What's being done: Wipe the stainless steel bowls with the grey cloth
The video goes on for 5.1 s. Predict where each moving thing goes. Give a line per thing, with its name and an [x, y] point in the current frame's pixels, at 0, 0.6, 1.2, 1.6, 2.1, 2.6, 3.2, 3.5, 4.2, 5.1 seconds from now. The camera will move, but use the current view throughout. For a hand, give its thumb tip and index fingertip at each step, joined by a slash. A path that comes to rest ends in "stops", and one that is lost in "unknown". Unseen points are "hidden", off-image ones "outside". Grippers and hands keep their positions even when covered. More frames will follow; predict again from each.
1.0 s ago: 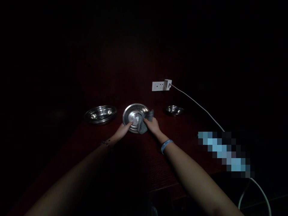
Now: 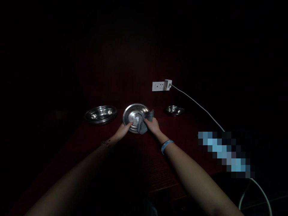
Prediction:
right hand: [145, 118]/[144, 119] [145, 118]/[144, 118] [144, 117]/[145, 117] [137, 121]/[149, 110] [137, 121]/[148, 110] [137, 121]/[148, 110] [137, 121]/[147, 111] [137, 121]/[147, 111] [141, 120]/[148, 112] [143, 119]/[148, 113]

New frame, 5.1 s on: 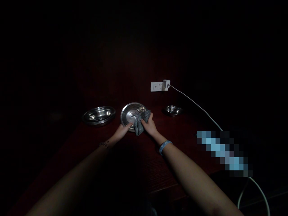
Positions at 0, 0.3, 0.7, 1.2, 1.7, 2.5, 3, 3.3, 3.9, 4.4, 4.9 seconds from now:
right hand: [141, 119]/[146, 113] [142, 118]/[146, 113] [141, 119]/[146, 113] [141, 120]/[146, 113] [141, 120]/[146, 113] [142, 120]/[146, 113] [141, 119]/[146, 113] [141, 119]/[146, 113] [141, 119]/[145, 113] [141, 119]/[145, 113] [143, 117]/[152, 112]

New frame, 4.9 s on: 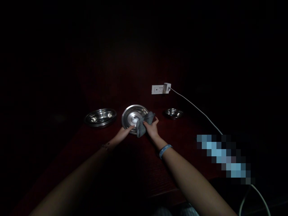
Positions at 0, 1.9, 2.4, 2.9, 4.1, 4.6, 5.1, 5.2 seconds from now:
grey cloth: [143, 124] [145, 124] [142, 125] [142, 125] [158, 123] [150, 120] [155, 118] [155, 118]
right hand: [144, 120]/[153, 115] [144, 121]/[144, 122] [141, 122]/[140, 120] [141, 122]/[140, 122] [166, 114]/[163, 113] [152, 116]/[151, 110] unknown

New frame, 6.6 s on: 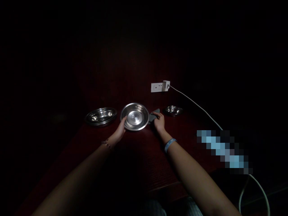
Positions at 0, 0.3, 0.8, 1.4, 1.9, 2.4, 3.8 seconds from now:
grey cloth: [154, 116] [149, 116] [149, 117] [146, 120] [154, 114] [139, 112] [145, 115]
right hand: [155, 118]/[152, 113] [150, 120]/[149, 115] [146, 122]/[147, 118] [147, 122]/[148, 118] [162, 108]/[159, 110] [138, 122]/[135, 117] [140, 121]/[140, 119]

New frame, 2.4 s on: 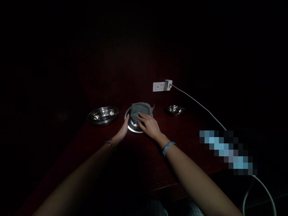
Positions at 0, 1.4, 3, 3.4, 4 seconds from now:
grey cloth: [141, 112] [147, 114] [144, 118] [137, 122] [138, 122]
right hand: [139, 121]/[136, 116] [142, 120]/[142, 118] [133, 123]/[141, 121] [129, 130]/[131, 127] [138, 128]/[131, 123]

